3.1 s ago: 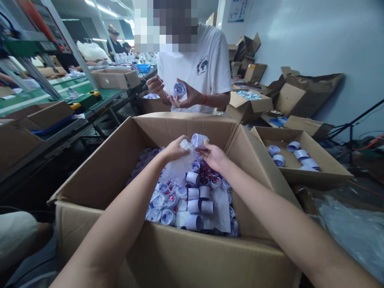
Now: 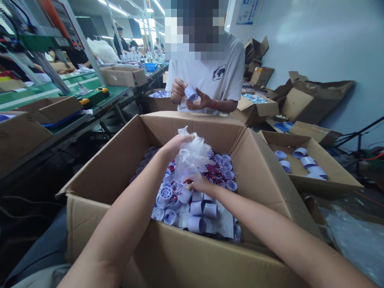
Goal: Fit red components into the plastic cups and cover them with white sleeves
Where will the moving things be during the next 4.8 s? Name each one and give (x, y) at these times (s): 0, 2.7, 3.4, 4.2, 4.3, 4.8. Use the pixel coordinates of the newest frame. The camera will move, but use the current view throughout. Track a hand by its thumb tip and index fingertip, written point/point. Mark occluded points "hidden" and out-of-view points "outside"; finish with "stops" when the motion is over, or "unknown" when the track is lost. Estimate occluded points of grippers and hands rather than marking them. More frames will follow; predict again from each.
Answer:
bunch of clear plastic sleeves: (192, 156) (196, 158) (197, 158) (183, 155) (185, 158) (191, 161)
left hand: (197, 136)/(199, 139) (198, 143)/(199, 145) (199, 148)/(195, 148) (189, 143)/(187, 138) (192, 149)/(191, 142) (201, 152)/(203, 140)
right hand: (188, 189)/(183, 185) (180, 193)/(178, 187) (182, 216)/(179, 220) (202, 153)/(205, 146) (205, 151)/(207, 147) (213, 144)/(213, 146)

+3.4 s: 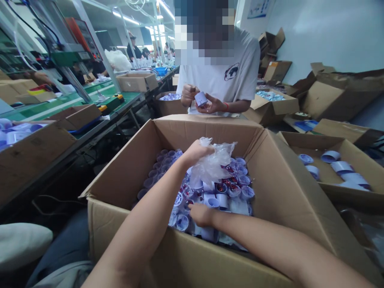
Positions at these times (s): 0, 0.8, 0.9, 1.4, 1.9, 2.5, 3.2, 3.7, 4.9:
bunch of clear plastic sleeves: (211, 163) (196, 160) (198, 163) (205, 166) (201, 164) (206, 161) (203, 168) (206, 169) (208, 166)
left hand: (213, 153)/(209, 152) (202, 147)/(200, 142) (206, 153)/(205, 146) (216, 157)/(217, 144) (207, 153)/(208, 153) (211, 142)/(206, 143) (213, 153)/(209, 153) stops
right hand: (196, 222)/(193, 226) (217, 159)/(220, 150) (220, 156)/(222, 151) (229, 148)/(229, 150) (221, 152)/(222, 153) (220, 156)/(220, 161) (217, 166)/(213, 161) (215, 166)/(212, 157) (224, 152)/(221, 151)

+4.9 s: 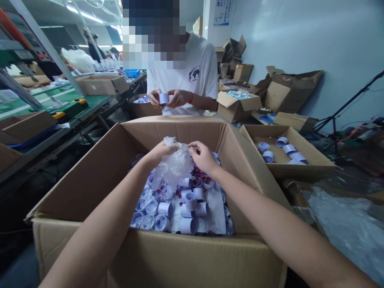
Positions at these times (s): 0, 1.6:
bunch of clear plastic sleeves: (175, 164) (184, 151)
left hand: (180, 150)/(177, 150) (191, 144)/(191, 147)
right hand: (189, 149)/(187, 149) (185, 159)/(185, 153)

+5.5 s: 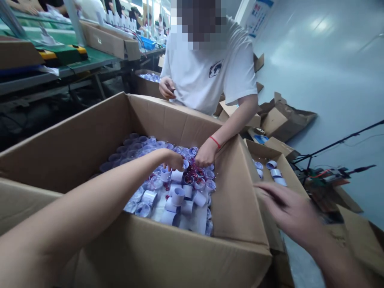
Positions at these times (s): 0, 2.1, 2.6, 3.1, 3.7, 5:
left hand: (182, 173)/(179, 175) (180, 163)/(177, 165) (180, 162)/(178, 165) (178, 159)/(175, 161) (164, 164)/(163, 167) (176, 150)/(173, 154)

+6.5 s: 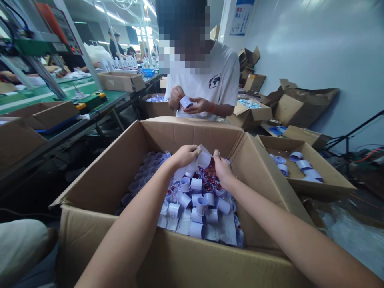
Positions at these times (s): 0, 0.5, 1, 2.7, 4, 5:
bunch of clear plastic sleeves: (191, 163) (191, 161) (188, 151) (195, 161) (193, 163) (190, 166)
lavender plastic cup: hidden hidden hidden hidden (218, 144) (226, 144)
left hand: (203, 149)/(199, 157) (202, 143)/(196, 151) (183, 139)/(181, 141) (201, 142)/(198, 147) (201, 148)/(197, 150) (204, 150)/(198, 156)

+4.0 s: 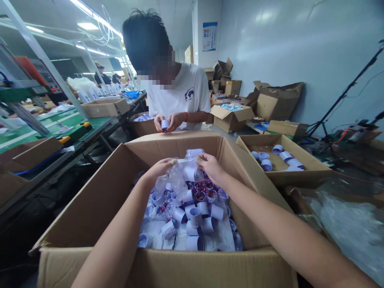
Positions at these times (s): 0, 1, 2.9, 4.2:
bunch of clear plastic sleeves: (175, 178) (172, 181) (169, 162) (173, 171)
lavender plastic cup: (194, 155) (204, 153) hidden hidden
lavender plastic cup: hidden hidden (164, 223) (185, 167)
left hand: (180, 162)/(179, 164) (184, 163)/(179, 169) (160, 150)/(155, 156) (177, 159)/(174, 162)
right hand: (193, 157)/(196, 161) (208, 146)/(210, 151) (159, 213)/(163, 213) (187, 166)/(191, 165)

